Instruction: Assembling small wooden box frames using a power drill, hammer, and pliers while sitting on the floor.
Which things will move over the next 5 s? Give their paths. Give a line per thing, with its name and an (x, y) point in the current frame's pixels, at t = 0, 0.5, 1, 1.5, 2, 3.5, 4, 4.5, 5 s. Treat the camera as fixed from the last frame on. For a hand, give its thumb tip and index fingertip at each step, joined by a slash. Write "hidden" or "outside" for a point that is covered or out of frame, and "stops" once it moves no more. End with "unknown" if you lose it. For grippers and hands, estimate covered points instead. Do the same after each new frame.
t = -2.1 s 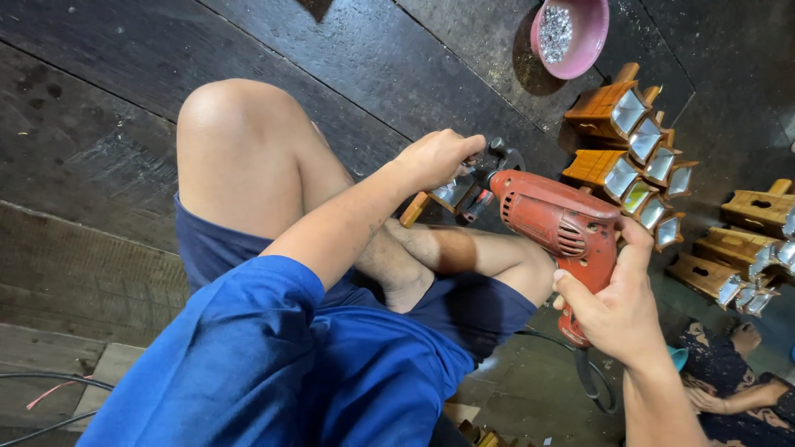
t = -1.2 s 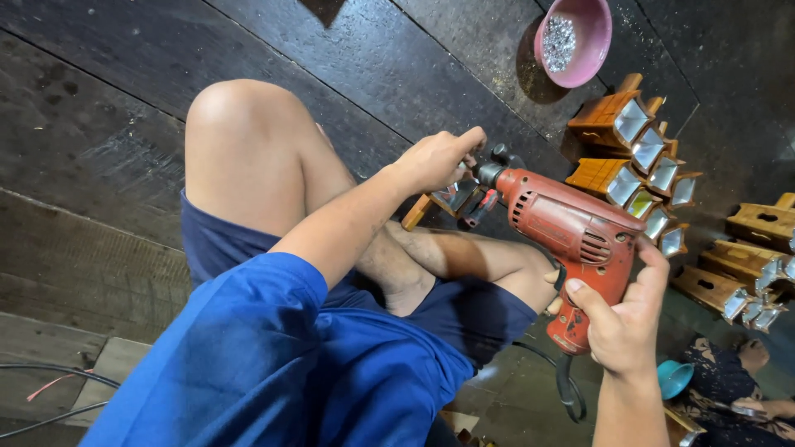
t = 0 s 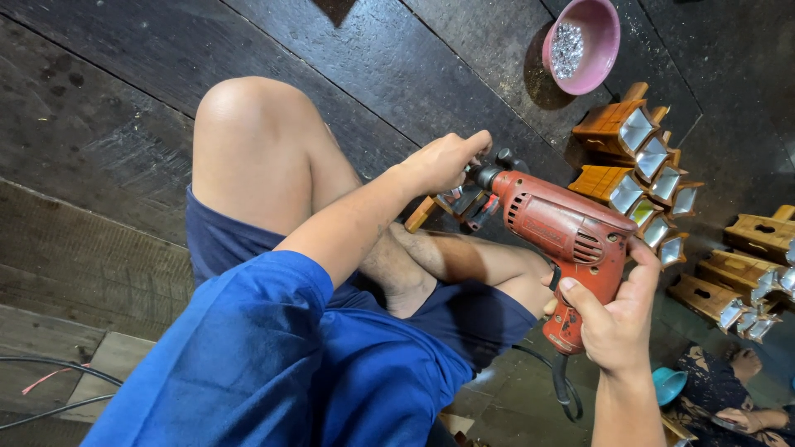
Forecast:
red power drill: (573, 237) (572, 237) (572, 239) (565, 232) (566, 233) (479, 388) stops
left hand: (461, 175)/(479, 155) (459, 177)/(479, 157) (458, 177)/(478, 158) (461, 173)/(477, 156) (461, 172)/(480, 154) (475, 186)/(480, 162) stops
right hand: (573, 289)/(621, 236) (573, 291)/(621, 238) (572, 291)/(620, 239) (563, 285)/(612, 227) (566, 283)/(615, 224) (538, 374)/(558, 383) (604, 69)/(600, 54) (577, 63)/(580, 60) (584, 67)/(580, 62)

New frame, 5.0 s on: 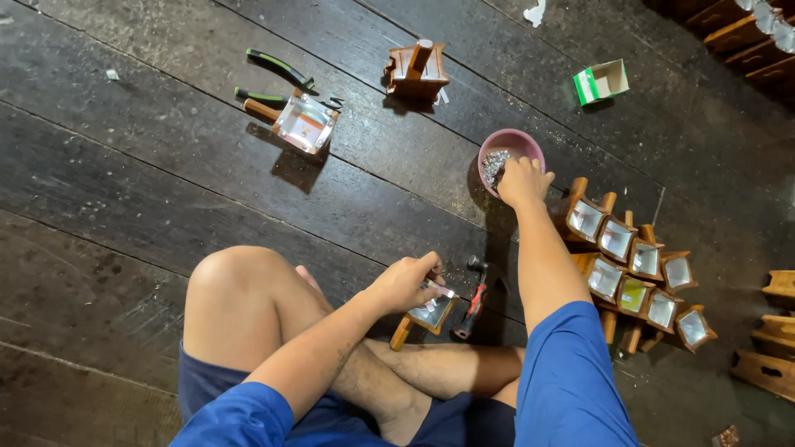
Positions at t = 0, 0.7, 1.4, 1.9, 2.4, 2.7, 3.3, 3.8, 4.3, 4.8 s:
claw hammer with red and black handle: (477, 298) (477, 298) (477, 298) (477, 298) (477, 298) (482, 284) (475, 321) (484, 317) (473, 315) (473, 320)
right hand: (511, 176)/(509, 172) (522, 171)/(521, 172) (457, 294)/(458, 290) (453, 290)/(454, 287) (480, 281)/(482, 279) (462, 298)/(472, 299) (463, 340)/(473, 317) (472, 332)/(486, 309) (465, 334)/(473, 313) (469, 340)/(475, 316)

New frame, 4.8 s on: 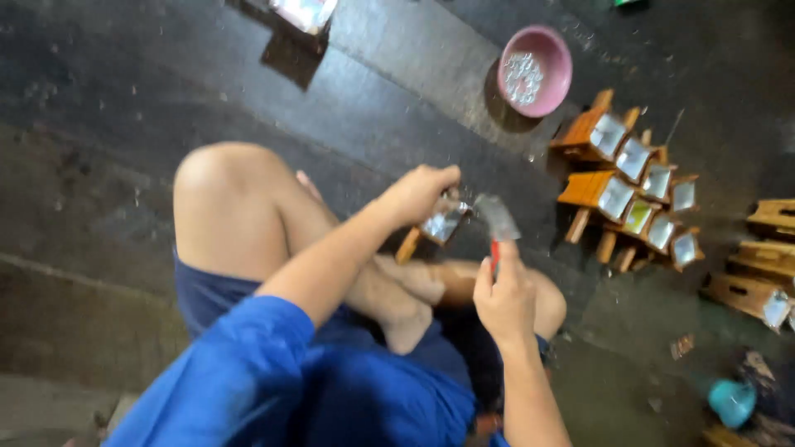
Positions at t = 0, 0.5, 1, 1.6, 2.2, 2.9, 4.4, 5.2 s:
claw hammer with red and black handle: (496, 242) (517, 225) (525, 212) (525, 212) (525, 212) (525, 212) (525, 212) (508, 211)
small silver rivet: hidden hidden hidden hidden (553, 93) (553, 85) (452, 194) hidden
left hand: (448, 209)/(452, 192) (442, 212)/(457, 194) (442, 207)/(453, 191) (453, 193)/(455, 186) (447, 201)/(451, 188) (444, 206)/(446, 189) (445, 203)/(441, 186) (440, 201)/(437, 189)
right hand: (488, 262)/(498, 238) (506, 240)/(531, 210) (528, 184)/(543, 169) (534, 93)/(527, 92) (554, 98)/(556, 91) (556, 87)/(567, 83) (449, 200)/(453, 194) (491, 212)/(509, 210)

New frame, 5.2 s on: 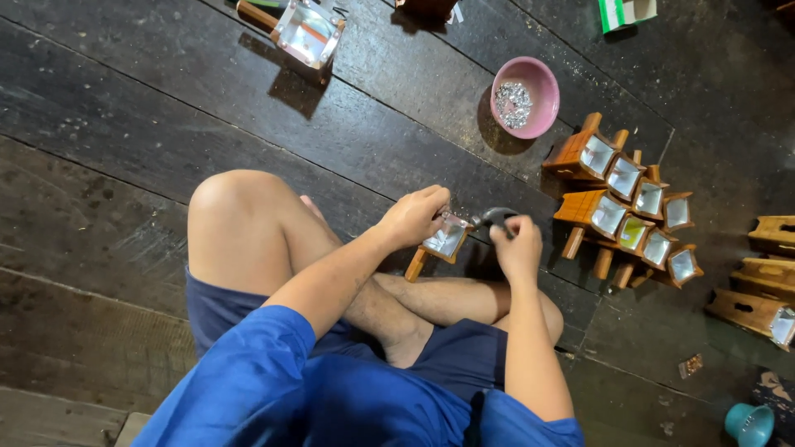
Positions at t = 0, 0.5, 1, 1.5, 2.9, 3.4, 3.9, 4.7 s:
claw hammer with red and black handle: (503, 228) (530, 211) (475, 253) (473, 255) (503, 256) (494, 226) (501, 224) (501, 224)
right hand: (490, 230)/(507, 227) (515, 232)/(519, 223) (460, 272)/(476, 240) (458, 270)/(470, 244) (477, 270)/(508, 243) (474, 232)/(500, 214) (452, 226)/(449, 224) (443, 227)/(451, 231)

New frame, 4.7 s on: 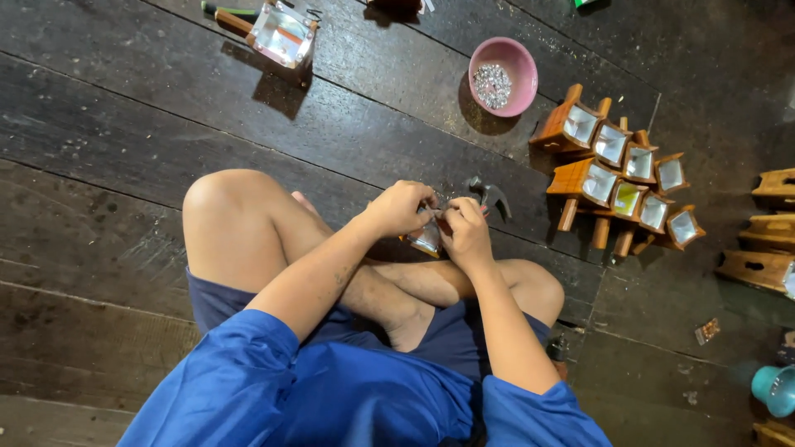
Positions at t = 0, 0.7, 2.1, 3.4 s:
right hand: (434, 217)/(443, 221) (441, 222)/(446, 214) (441, 221)/(443, 215) (549, 402)/(545, 386)

